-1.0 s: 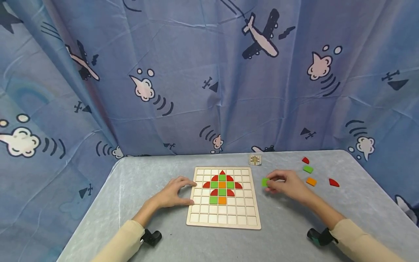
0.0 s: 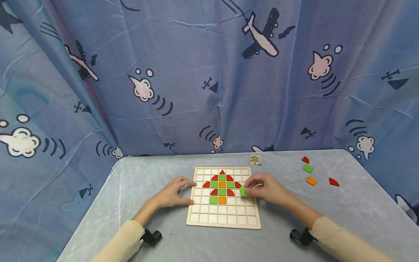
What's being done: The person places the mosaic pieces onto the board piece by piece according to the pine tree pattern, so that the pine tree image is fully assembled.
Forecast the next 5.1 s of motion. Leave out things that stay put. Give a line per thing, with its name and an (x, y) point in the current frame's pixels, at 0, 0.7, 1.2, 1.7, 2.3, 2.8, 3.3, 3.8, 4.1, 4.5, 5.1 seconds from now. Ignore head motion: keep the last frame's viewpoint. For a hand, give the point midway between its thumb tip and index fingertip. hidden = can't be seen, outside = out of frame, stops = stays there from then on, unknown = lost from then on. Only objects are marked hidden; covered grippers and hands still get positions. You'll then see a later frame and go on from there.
green square tile: (244, 191) (232, 200) stops
right hand: (251, 190) (240, 199) (239, 200) (240, 199) (262, 190) (290, 185) (317, 181) (334, 181) (341, 179) (337, 180) (336, 181)

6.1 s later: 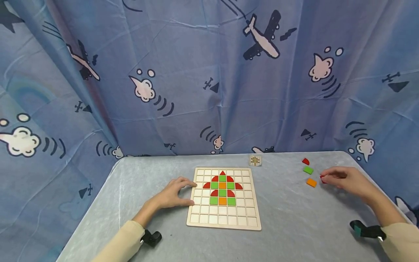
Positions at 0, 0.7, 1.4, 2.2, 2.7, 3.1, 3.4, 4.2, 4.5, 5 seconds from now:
red quarter-circle tile: (323, 178) (302, 178) (276, 182) (253, 191) (245, 192) (239, 192) (231, 193) (212, 194) (208, 193) (206, 194)
right hand: (327, 178) (307, 174) (282, 180) (258, 189) (251, 188) (243, 189) (235, 190) (217, 191) (214, 192) (210, 191)

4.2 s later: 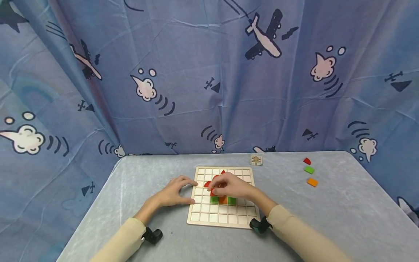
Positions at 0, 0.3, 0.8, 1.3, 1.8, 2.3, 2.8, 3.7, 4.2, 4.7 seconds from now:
red quarter-circle tile: (213, 193) (208, 193) (206, 193) (207, 197) stops
right hand: (218, 191) (215, 191) (210, 190) (212, 193) (213, 195) (213, 196) (214, 196) (262, 182) (295, 170) (309, 161)

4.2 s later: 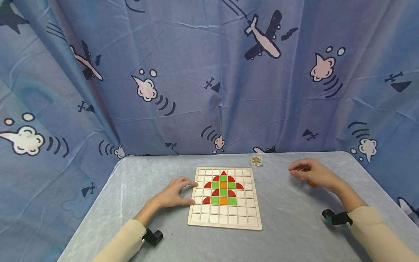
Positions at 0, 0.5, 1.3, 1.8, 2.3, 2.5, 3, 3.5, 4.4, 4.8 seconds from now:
red quarter-circle tile: hidden hidden (307, 161) (309, 159) (303, 155) (294, 159) (278, 174) (267, 186) (243, 199) (241, 200)
right hand: (296, 171) (310, 162) (312, 160) (313, 161) (305, 157) (298, 160) (283, 174) (274, 185) (250, 198) (248, 200)

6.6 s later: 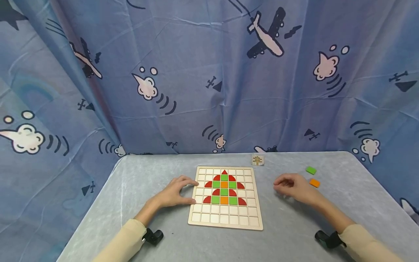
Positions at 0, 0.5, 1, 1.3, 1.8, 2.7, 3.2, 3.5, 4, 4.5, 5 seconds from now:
green square tile: (311, 170) (311, 170) (311, 170) (311, 170) (311, 170) (308, 166) (297, 172) (289, 177) (274, 184) (261, 191) (245, 204)
right hand: (280, 186) (309, 171) (318, 167) (316, 168) (314, 170) (310, 166) (304, 169) (296, 173) (280, 182) (268, 190) (253, 202)

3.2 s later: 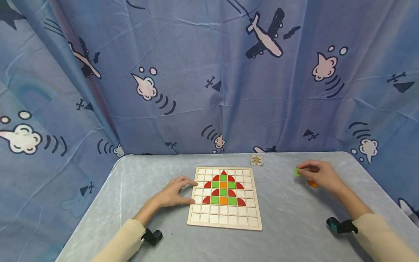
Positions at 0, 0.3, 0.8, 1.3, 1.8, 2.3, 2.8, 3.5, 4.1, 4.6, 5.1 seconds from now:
green square tile: (297, 172) (288, 177) (273, 184) (260, 192) (245, 204) (229, 208) (223, 209) stops
right hand: (303, 169) (295, 174) (279, 182) (268, 190) (253, 202) (237, 207) (231, 208) (232, 208) (238, 205) (271, 196) (300, 186)

